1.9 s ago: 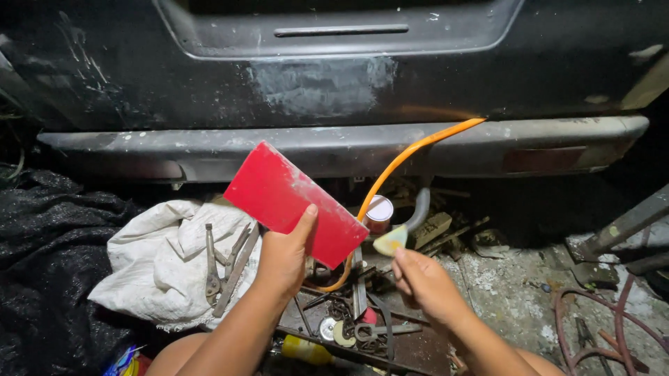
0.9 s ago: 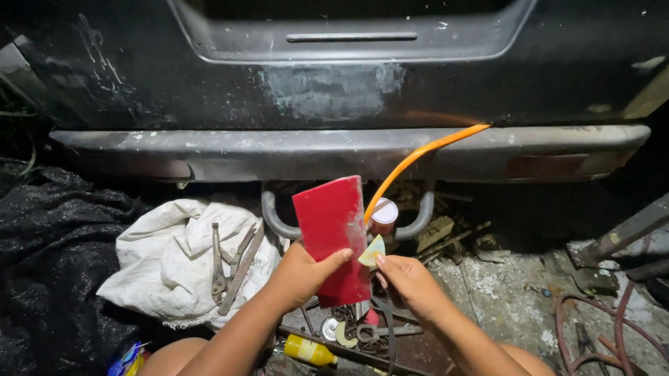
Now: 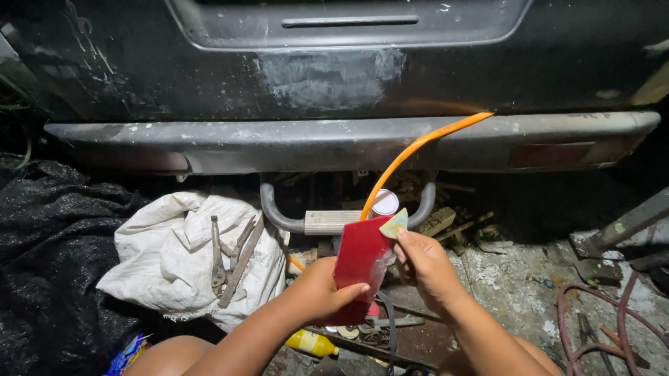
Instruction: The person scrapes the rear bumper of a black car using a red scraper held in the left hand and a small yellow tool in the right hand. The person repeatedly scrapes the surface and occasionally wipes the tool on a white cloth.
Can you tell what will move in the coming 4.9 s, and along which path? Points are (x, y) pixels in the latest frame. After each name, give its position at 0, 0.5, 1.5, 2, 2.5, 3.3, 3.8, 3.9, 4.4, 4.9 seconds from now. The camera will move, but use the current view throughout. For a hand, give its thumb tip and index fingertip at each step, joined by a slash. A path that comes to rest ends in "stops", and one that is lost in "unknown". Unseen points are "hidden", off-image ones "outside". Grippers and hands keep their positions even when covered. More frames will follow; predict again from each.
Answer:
red rectangular plastic spreader: (359, 267) (337, 245) (342, 237) (351, 256) (329, 239) (356, 249) (367, 258) (381, 289) (338, 248) (330, 240)
small yellow putty knife: (397, 227) (428, 210) (377, 240) (386, 233) (386, 232) (385, 243) (412, 228) (430, 217) (398, 223) (379, 238)
left hand: (366, 288)/(362, 279) (353, 251)/(344, 251) (353, 238)/(351, 239) (359, 260)/(354, 260) (345, 234)/(337, 238) (363, 256)/(359, 258) (368, 284)/(371, 283) (349, 299)/(373, 302) (351, 230)/(346, 233) (344, 227)/(343, 223)
right hand: (398, 230)/(406, 263) (432, 215)/(421, 241) (380, 239)/(392, 271) (389, 232)/(397, 267) (389, 233)/(394, 265) (389, 243)/(396, 277) (415, 229)/(421, 265) (432, 218)/(433, 253) (401, 239)/(388, 228) (386, 250)/(385, 252)

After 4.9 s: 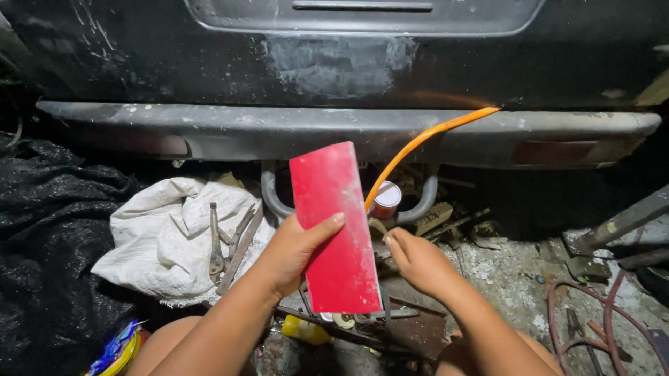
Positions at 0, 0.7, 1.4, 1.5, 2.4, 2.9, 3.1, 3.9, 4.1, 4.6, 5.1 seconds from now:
red rectangular plastic spreader: (336, 230) (319, 210) (369, 272) (366, 261) (331, 222) (336, 220) (338, 222) (354, 232) (355, 233) (353, 235) (349, 239)
small yellow putty knife: (380, 230) (368, 244) (439, 201) (439, 201) (386, 216) (372, 229) (373, 229) (385, 226) (384, 226) (381, 226) (378, 223)
left hand: (351, 217)/(348, 213) (344, 215)/(332, 216) (375, 285)/(374, 274) (371, 278)/(364, 268) (346, 210)/(341, 213) (355, 225)/(343, 227) (355, 226)/(346, 227) (366, 236)/(361, 239) (365, 237)/(361, 240) (362, 240)/(359, 243) (357, 243)/(352, 247)
right hand: (388, 242)/(386, 244) (373, 243)/(383, 276) (443, 202)/(441, 235) (444, 201)/(441, 233) (396, 223)/(380, 222) (378, 231)/(373, 252) (379, 231)/(373, 254) (392, 230)/(385, 252) (392, 229)/(385, 252) (390, 229)/(382, 252) (386, 226)/(378, 249)

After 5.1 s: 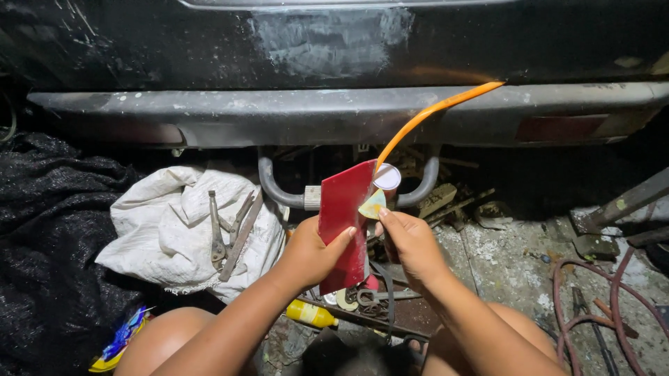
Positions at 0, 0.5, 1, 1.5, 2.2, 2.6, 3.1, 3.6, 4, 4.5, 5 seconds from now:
red rectangular plastic spreader: (345, 225) (342, 227) (341, 229) (348, 228) (351, 226) (342, 251) (335, 260) (332, 251) (329, 257) stops
small yellow putty knife: (374, 207) (371, 208) (372, 207) (382, 203) (395, 197) (423, 182) (406, 188) (383, 202) (377, 203) (375, 199) (382, 192)
left hand: (353, 229)/(349, 232) (347, 232)/(345, 234) (349, 233)/(346, 231) (353, 237)/(353, 234) (343, 254)/(344, 252) (350, 256)/(344, 253) (357, 252)/(358, 244) (353, 241)/(354, 229) (352, 246)/(353, 233) (351, 244)/(351, 236) (355, 248)/(355, 238)
right hand: (383, 210)/(375, 233) (378, 211)/(372, 233) (380, 210)/(374, 232) (388, 205)/(381, 227) (402, 198)/(396, 220) (428, 186)/(419, 208) (413, 192)/(404, 217) (392, 207)/(386, 229) (387, 207)/(384, 231) (383, 204)/(380, 229) (388, 197)/(384, 221)

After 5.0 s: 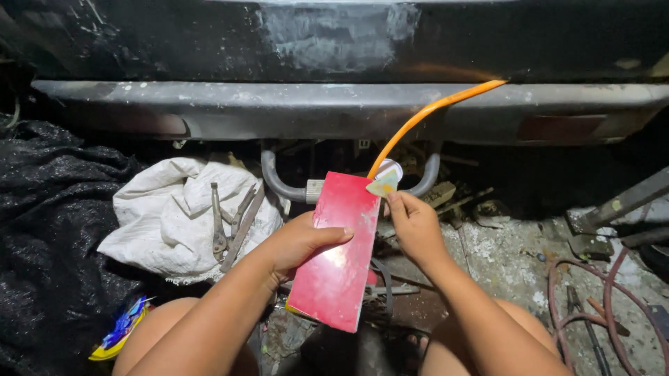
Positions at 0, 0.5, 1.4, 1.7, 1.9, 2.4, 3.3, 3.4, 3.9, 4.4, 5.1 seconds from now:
red rectangular plastic spreader: (336, 250) (334, 246) (311, 202) (311, 192) (310, 190) (321, 196) (336, 205) (337, 205) (341, 213) (343, 226) (347, 231)
small yellow putty knife: (386, 187) (380, 196) (385, 211) (375, 219) (361, 232) (363, 222) (369, 221) (368, 219) (371, 217) stops
left hand: (359, 240)/(359, 231) (355, 235)/(354, 226) (315, 186)/(321, 193) (321, 191)/(320, 196) (324, 193)/(321, 199) (334, 203)/(332, 201) (356, 214)/(350, 218) (357, 213)/(351, 217) (356, 220)/(349, 225) (350, 232)/(345, 234) (352, 240)/(351, 241)
right hand: (392, 192)/(386, 215) (388, 202)/(384, 226) (394, 217)/(410, 241) (383, 224)/(393, 252) (368, 235)/(382, 260) (368, 225)/(389, 251) (372, 223)/(371, 252) (376, 224)/(372, 251) (377, 221)/(385, 251) (377, 216)/(383, 250) (382, 216)/(395, 248)

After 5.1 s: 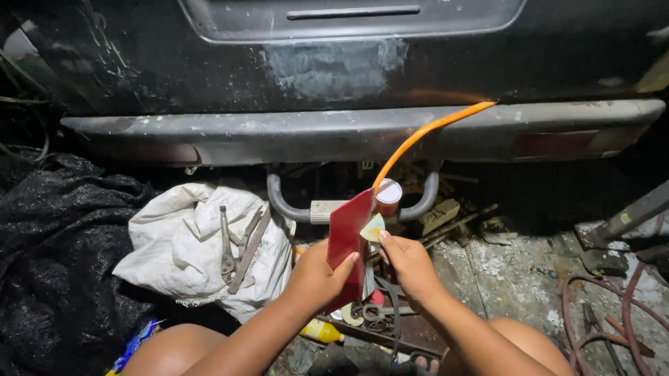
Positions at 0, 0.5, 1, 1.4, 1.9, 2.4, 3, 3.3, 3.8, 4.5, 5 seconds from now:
red rectangular plastic spreader: (348, 248) (348, 249) (357, 257) (358, 265) (330, 217) (340, 228) (337, 213) (335, 211) (338, 221) (350, 242) (346, 251)
small yellow putty knife: (374, 231) (374, 228) (384, 219) (439, 190) (399, 199) (378, 207) (373, 200) (370, 199) (371, 209) (377, 219) (390, 215)
left hand: (353, 256)/(352, 257) (352, 257)/(353, 259) (363, 272)/(360, 280) (364, 273)/(356, 285) (328, 197)/(334, 200) (344, 216)/(347, 223) (342, 203)/(344, 213) (340, 204)/(342, 215) (346, 214)/(345, 217) (369, 239)/(355, 241) (349, 240)/(354, 244)
right hand: (382, 232)/(395, 263) (380, 230)/(392, 261) (390, 221)/(396, 254) (447, 191)/(441, 220) (397, 221)/(392, 232) (386, 224)/(389, 236) (380, 213)/(387, 228) (375, 214)/(377, 226) (376, 224)/(382, 235) (382, 240)/(380, 244) (395, 229)/(383, 239)

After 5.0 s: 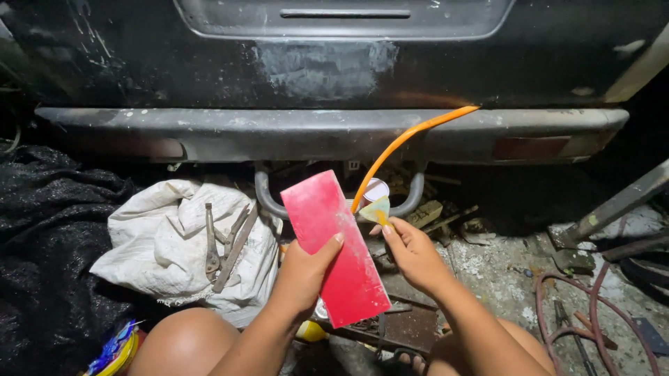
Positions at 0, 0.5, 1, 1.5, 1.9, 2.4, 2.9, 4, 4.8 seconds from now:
red rectangular plastic spreader: (336, 249) (354, 261) (356, 257) (357, 259) (360, 264) (363, 268) (361, 266) (350, 255) (349, 256)
small yellow putty knife: (378, 214) (362, 214) (361, 210) (363, 208) (370, 212) (372, 217) (373, 219) (380, 226) (380, 227)
left hand: (339, 237)/(343, 241) (346, 239)/(354, 242) (347, 236)/(355, 235) (349, 239)/(359, 238) (354, 247)/(364, 241) (357, 250)/(367, 244) (356, 250)/(363, 240) (360, 253)/(359, 246) (360, 254)/(361, 247)
right hand: (384, 228)/(372, 237) (361, 243)/(361, 200) (359, 247)/(367, 209) (360, 248)/(369, 210) (364, 254)/(376, 215) (364, 262)/(381, 220) (361, 266)/(379, 223) (364, 274)/(382, 235) (363, 276)/(382, 232)

